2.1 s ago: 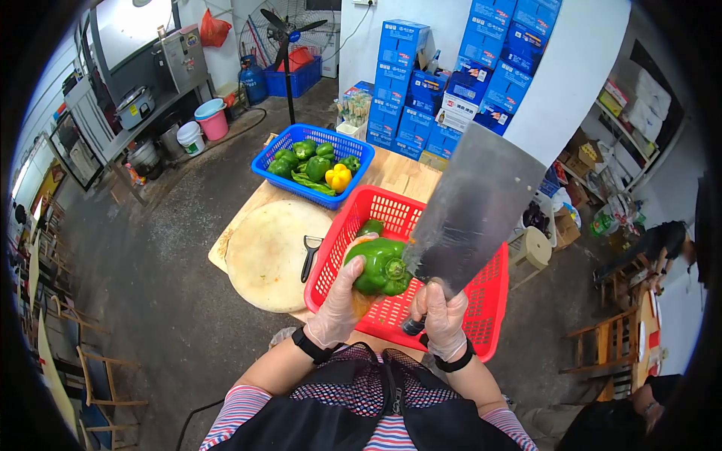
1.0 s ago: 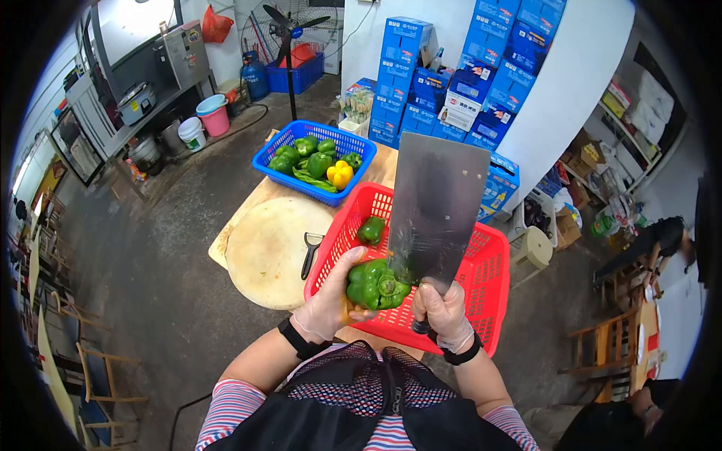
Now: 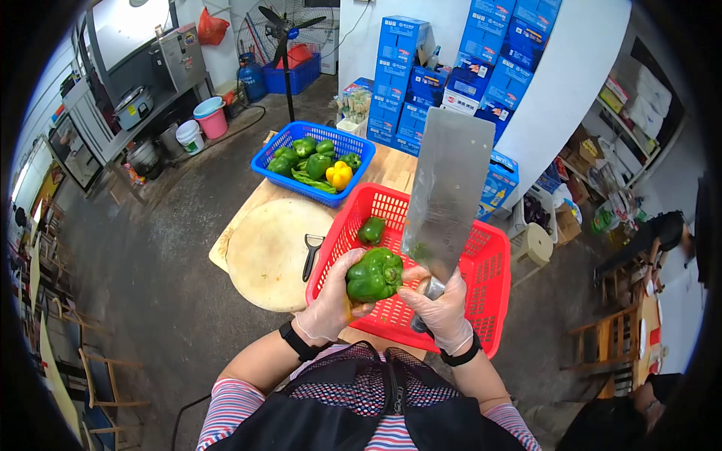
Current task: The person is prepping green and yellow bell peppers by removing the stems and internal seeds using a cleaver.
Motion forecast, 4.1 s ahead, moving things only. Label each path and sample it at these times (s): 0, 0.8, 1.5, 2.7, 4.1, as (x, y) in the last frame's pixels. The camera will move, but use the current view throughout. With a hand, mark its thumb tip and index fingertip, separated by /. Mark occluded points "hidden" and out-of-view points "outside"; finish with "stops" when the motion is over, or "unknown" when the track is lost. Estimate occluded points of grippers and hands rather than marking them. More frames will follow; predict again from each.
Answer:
steel cleaver: (447, 197) (421, 211) (423, 209) (476, 268) (413, 259)
green bell pepper: (375, 276) (383, 290) (386, 284) (289, 158) (299, 172)
left hand: (355, 247)/(380, 258) (382, 263)/(395, 271) (397, 278)/(387, 257) (297, 159)/(276, 152) (278, 350)/(277, 347)
right hand: (401, 286)/(419, 256) (397, 304)/(416, 261) (404, 297)/(437, 242) (461, 307)/(467, 293) (411, 303)/(417, 280)

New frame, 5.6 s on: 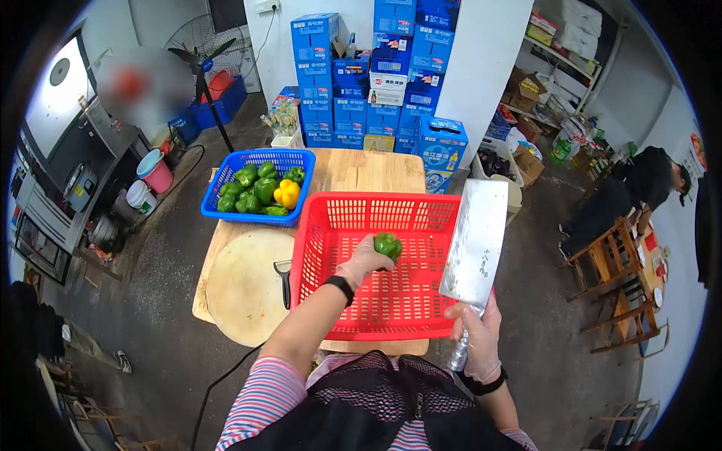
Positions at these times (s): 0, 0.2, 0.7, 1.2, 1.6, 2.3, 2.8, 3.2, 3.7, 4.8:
steel cleaver: (474, 248) (483, 221) (433, 203) (429, 206) (422, 212) (431, 204) (424, 196) (416, 202) (407, 214) (412, 211)
green bell pepper: (387, 247) (393, 262) (362, 294) (370, 294) (373, 294) (372, 292) (348, 277) (355, 287) (354, 295) (348, 291)
left hand: (396, 261)/(385, 237) (403, 284)/(382, 235) (375, 298)/(337, 260) (382, 302)/(350, 262) (386, 310)/(360, 267) (389, 313)/(362, 259) (326, 282)/(336, 246) (314, 272)/(348, 251) (323, 272)/(358, 267) (320, 279)/(350, 265)
right hand: (465, 302)/(466, 284) (472, 283)/(466, 267) (427, 297)/(412, 309) (421, 286)/(420, 309) (419, 287)/(421, 309) (415, 285)/(413, 308) (415, 280)/(406, 288) (410, 283)/(408, 310) (403, 291)/(406, 312) (407, 279)/(413, 305)

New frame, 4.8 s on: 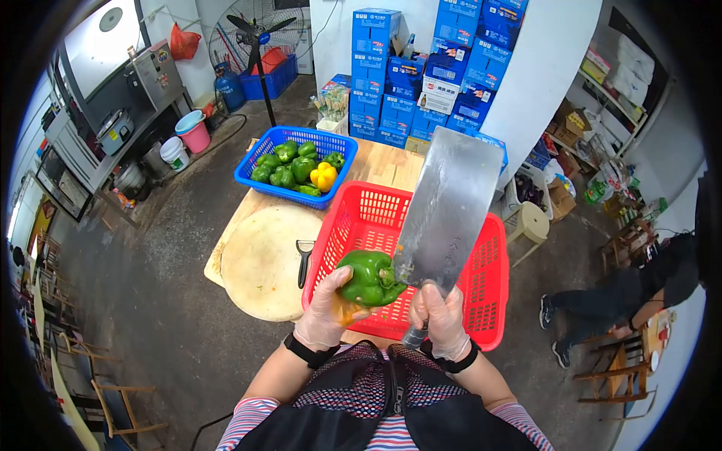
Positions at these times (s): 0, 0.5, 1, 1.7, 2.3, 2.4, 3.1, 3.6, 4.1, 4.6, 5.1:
steel cleaver: (447, 214) (442, 213) (467, 218) (445, 213) (456, 209) (452, 208) (441, 208) (456, 206) (441, 209) (404, 215) (405, 213)
green bell pepper: (370, 278) (368, 282) (372, 273) (367, 272) (368, 273) (368, 275) (365, 279) (368, 273) (361, 279) (357, 282) (352, 290)
left hand: (345, 261)/(376, 255) (343, 249)/(382, 257) (356, 273)/(361, 238) (341, 249)/(379, 248) (335, 258)/(372, 245) (335, 256)/(373, 247) (335, 244)/(379, 258) (335, 247)/(370, 238) (332, 253)/(367, 253) (341, 247)/(375, 264) (333, 253)/(370, 268)
right hand: (429, 280)/(428, 307) (428, 285)/(428, 310) (426, 288)/(416, 311) (422, 284)/(417, 309) (423, 284)/(417, 305) (424, 283)/(417, 306) (424, 273)/(422, 303) (428, 276)/(422, 303) (411, 282)/(407, 308) (408, 275)/(410, 299) (401, 279)/(403, 302)

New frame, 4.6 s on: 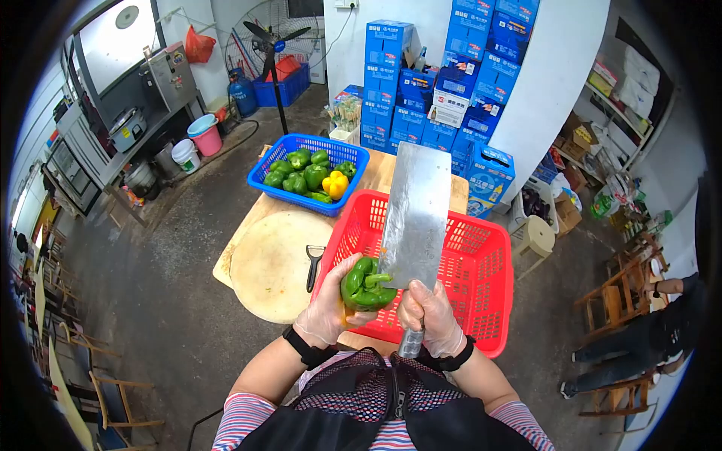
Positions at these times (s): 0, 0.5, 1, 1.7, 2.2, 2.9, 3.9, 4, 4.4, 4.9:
steel cleaver: (415, 221) (416, 219) (432, 217) (423, 219) (437, 209) (448, 201) (488, 266) (492, 269) (499, 276) (432, 247)
green bell pepper: (367, 285) (362, 292) (362, 271) (367, 279) (359, 273) (351, 275) (304, 179) (311, 174) (311, 181) (311, 189)
pepper stem and seed core: hidden hidden hidden hidden hidden (388, 271) (442, 298) (444, 301) (446, 308) (394, 299)
left hand: (353, 251)/(385, 268) (345, 255)/(380, 272) (332, 256)/(364, 248) (339, 264)/(364, 250) (339, 252)/(371, 250) (319, 256)/(353, 253) (310, 182)/(289, 166) (320, 182)/(307, 159) (339, 194)/(324, 175) (390, 310)/(391, 278)
right hand: (417, 278)/(418, 302) (410, 282)/(411, 305) (410, 276)/(405, 296) (405, 277)/(401, 295) (411, 275)/(410, 273) (411, 267)/(426, 248) (463, 294)/(470, 288) (464, 300)/(473, 294) (466, 307)/(475, 302) (405, 291)/(415, 282)

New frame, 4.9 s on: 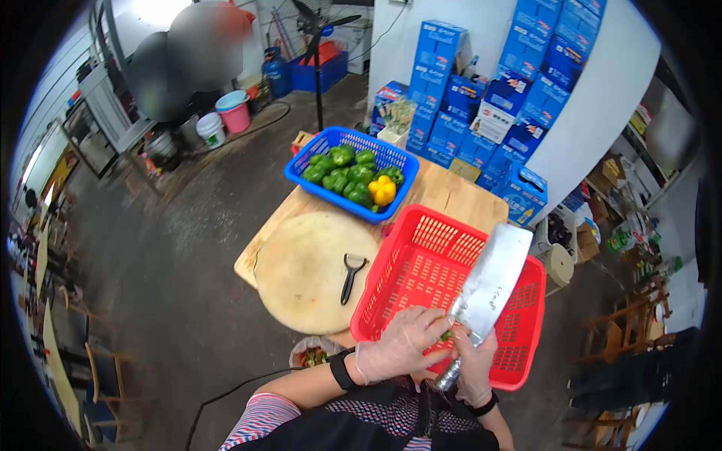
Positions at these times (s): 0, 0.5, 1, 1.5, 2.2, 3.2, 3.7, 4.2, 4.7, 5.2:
steel cleaver: (490, 286) (461, 289) (492, 305) (504, 319) (425, 281) (333, 257) stops
pepper stem and seed core: (447, 335) (323, 379) hidden hidden hidden hidden hidden hidden hidden hidden
black vegetable peeler: (351, 276) (351, 276) (351, 276) (351, 276) (311, 295) (279, 316) (282, 309) (308, 303) (295, 319) (289, 327)
red plastic basket: (449, 295) (449, 295) (449, 295) (449, 295) (449, 295) (449, 295) (449, 295) (467, 289) (475, 248) (458, 228)
left hand: (442, 346)/(450, 316) (325, 381)/(318, 373) (309, 366)/(286, 357) (349, 296)/(333, 289) (323, 303)/(324, 306) (290, 326)/(293, 324) (293, 319)/(296, 314) (317, 315)/(322, 314) (305, 327)/(310, 325) (300, 337)/(306, 336)
right hand: (457, 327)/(467, 318) (447, 336)/(450, 328) (477, 342)/(480, 337) (495, 349)/(495, 346) (440, 319)/(434, 316) (316, 276)/(317, 277) (433, 345)/(427, 344) (506, 344)/(497, 341) (482, 309)/(502, 292) (499, 291)/(508, 265)

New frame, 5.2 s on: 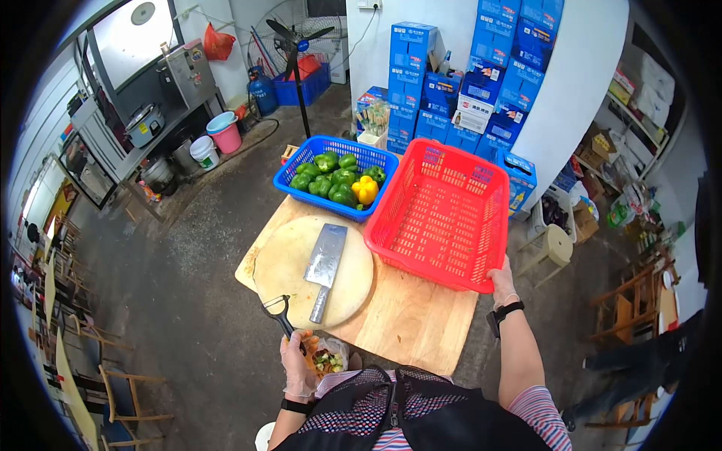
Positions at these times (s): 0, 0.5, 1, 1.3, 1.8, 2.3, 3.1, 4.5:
black vegetable peeler: (283, 319) (290, 308) (276, 317) (243, 369) (229, 387) (207, 352) (184, 297) (258, 190)
left hand: (296, 329)/(301, 328) (299, 320)/(304, 323) (274, 330)/(284, 335) (244, 378)/(254, 377) (233, 395)/(239, 392) (210, 360)/(217, 359) (183, 304)/(184, 312) (256, 189)/(253, 195)
right hand: (488, 272)/(495, 245) (464, 310)/(475, 294) (410, 344)/(411, 333) (413, 352)/(412, 341) (411, 351)/(408, 342) (385, 345)/(384, 335) (300, 336)/(304, 327) (260, 270)/(264, 265)

